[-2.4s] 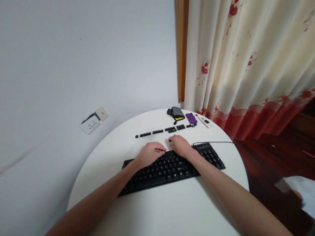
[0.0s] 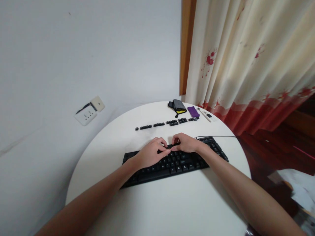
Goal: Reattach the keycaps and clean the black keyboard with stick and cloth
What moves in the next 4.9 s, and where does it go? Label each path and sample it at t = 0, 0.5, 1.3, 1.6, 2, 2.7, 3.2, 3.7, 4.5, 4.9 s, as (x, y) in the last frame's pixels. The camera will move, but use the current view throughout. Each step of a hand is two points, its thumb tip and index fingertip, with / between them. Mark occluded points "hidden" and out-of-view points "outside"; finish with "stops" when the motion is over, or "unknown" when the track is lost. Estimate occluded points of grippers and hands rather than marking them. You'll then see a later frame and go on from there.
black keycap: (177, 123) (177, 123) (177, 123) (177, 123) (177, 123) (176, 131) (181, 138) (182, 144) stops
black keycap: (171, 125) (171, 125) (171, 125) (171, 125) (171, 125) (171, 129) (170, 145) (172, 148) hidden hidden
black keycap: (174, 124) (174, 124) (174, 124) (174, 124) (174, 124) (173, 129) (177, 146) (178, 147) stops
left hand: (170, 151)/(170, 157) (170, 150)/(169, 155) (164, 148)/(170, 151) (166, 147)/(172, 144) (169, 130)/(171, 124) (172, 129)/(173, 130) (177, 146)/(178, 146) (178, 148)/(180, 150) (178, 149)/(180, 152) (171, 151)/(181, 151)
right hand: (172, 150)/(173, 146) (173, 150)/(175, 146) (172, 148)/(174, 145) (176, 137)/(174, 135) (179, 132)/(178, 124) (179, 129)/(178, 131) (183, 138)/(181, 138) (184, 145)/(181, 145) (185, 147)/(182, 147) (182, 145)/(183, 146)

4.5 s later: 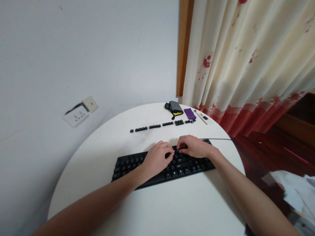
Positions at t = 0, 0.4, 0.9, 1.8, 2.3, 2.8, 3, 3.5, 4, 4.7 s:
black keycap: (176, 124) (176, 124) (176, 124) (176, 124) (176, 124) (176, 124) (177, 124) (180, 131) (186, 146) (188, 149)
black keycap: (179, 123) (179, 123) (179, 123) (179, 123) (179, 123) (179, 123) (180, 123) (182, 131) (190, 146) (191, 148)
left hand: (173, 153)/(176, 156) (166, 155)/(177, 155) (166, 155)/(176, 157) (170, 156)/(181, 152) (171, 132)/(174, 131) (177, 125)/(178, 123) (177, 125)/(178, 124) (179, 132)/(180, 133) (186, 147)/(188, 148) (187, 150)/(189, 152)
right hand: (181, 151)/(178, 150) (178, 149)/(179, 150) (178, 151)/(178, 146) (181, 150)/(178, 146) (181, 141)/(178, 142) (182, 129)/(180, 122) (182, 128)/(179, 124) (183, 132)/(182, 132) (191, 145)/(189, 146) (191, 148)/(191, 151)

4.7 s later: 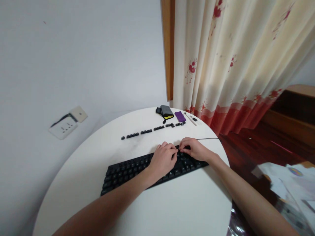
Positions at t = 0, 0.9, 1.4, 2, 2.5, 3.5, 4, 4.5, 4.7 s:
black keycap: (173, 127) (172, 126) (178, 129) (181, 147) (182, 148) hidden hidden hidden hidden
black keycap: (177, 125) (177, 125) (177, 125) (177, 125) (177, 125) (177, 125) (177, 125) (179, 124) (183, 128)
black keycap: (181, 124) (181, 124) (181, 124) (181, 124) (181, 124) (181, 124) (181, 124) (184, 123) (190, 128)
left hand: (176, 153)/(179, 154) (179, 155)/(183, 151) (178, 155)/(183, 151) (179, 155)/(184, 151) (179, 155)/(183, 152) (179, 149)/(181, 144) (179, 125)/(178, 122) (179, 124)/(179, 124) (183, 129)/(183, 128)
right hand: (180, 151)/(180, 153) (175, 128)/(172, 126) (179, 130)/(176, 130) (185, 147)/(180, 148) (185, 148)/(182, 152) (187, 142)/(183, 140) (184, 125)/(182, 122) (184, 124)/(183, 124) (190, 129)/(188, 129)

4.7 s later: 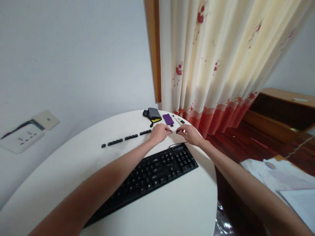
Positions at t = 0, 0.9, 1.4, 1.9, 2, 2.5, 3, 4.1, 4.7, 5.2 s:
black keycap: (170, 132) (178, 148) hidden hidden hidden hidden hidden hidden hidden hidden
black keycap: (177, 132) (181, 146) (180, 148) hidden hidden hidden hidden hidden hidden hidden
left hand: (171, 133)/(171, 132) (178, 149)/(179, 150) (180, 151)/(181, 152) (181, 152)/(179, 153) (182, 154)/(179, 155) (181, 163)/(182, 155) (154, 155)/(159, 148) (110, 157)/(116, 157) (105, 158)/(109, 161) (106, 163)/(107, 169)
right hand: (178, 133)/(176, 133) (185, 149)/(178, 149) (182, 152)/(180, 151) (181, 159)/(179, 151) (180, 160)/(179, 151) (176, 171)/(178, 157) (178, 127)/(176, 125) (185, 149)/(184, 149) stops

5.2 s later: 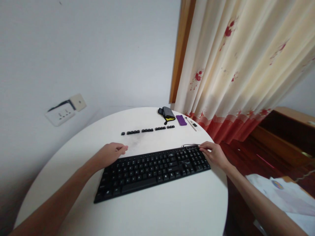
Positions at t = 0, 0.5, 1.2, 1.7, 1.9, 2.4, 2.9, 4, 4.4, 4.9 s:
black keycap: (123, 133) (123, 133) (123, 133) (124, 134) (122, 135) (118, 154) (119, 159) (119, 163) stops
black keycap: (128, 132) (128, 132) (128, 132) (128, 134) (126, 135) (123, 153) (128, 154) (124, 162) stops
left hand: (128, 148)/(126, 154) (125, 150)/(117, 158) (121, 145)/(117, 151) (129, 136)/(129, 133) (127, 138)/(128, 137) (126, 157)/(128, 154) (117, 160)/(123, 156) (119, 166)/(122, 160) (118, 164)/(122, 161) (118, 163)/(120, 163)
right hand: (200, 149)/(199, 151) (202, 151)/(199, 152) (200, 155)/(200, 147) (170, 145)/(168, 143) (156, 144)/(153, 142) (123, 157)/(126, 156) (129, 156)/(125, 154) (128, 162)/(126, 162) stops

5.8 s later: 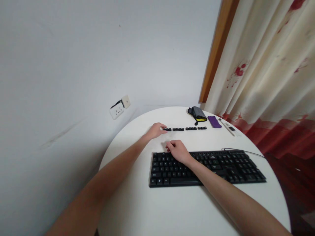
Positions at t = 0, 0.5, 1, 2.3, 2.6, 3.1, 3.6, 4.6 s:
black keycap: (164, 129) (165, 129) (167, 139) (169, 153) hidden hidden hidden hidden
black keycap: (167, 129) (167, 130) (171, 140) (173, 152) (173, 151) (173, 153) hidden hidden
black keycap: (170, 129) (170, 129) (170, 129) (170, 129) (170, 129) (170, 129) (170, 129) (174, 141)
left hand: (167, 132)/(167, 128) (168, 132)/(167, 130) (170, 143)/(171, 141) (170, 153)/(169, 154) (171, 153)/(170, 153) (171, 154)/(170, 153) (169, 135)/(167, 130) (181, 146)/(179, 144)
right hand: (167, 143)/(166, 150) (170, 142)/(169, 145) (173, 142)/(172, 138) (173, 153)/(173, 155) (171, 151)/(173, 153) (171, 153)/(173, 151) (173, 148)/(174, 153) (177, 145)/(177, 143)

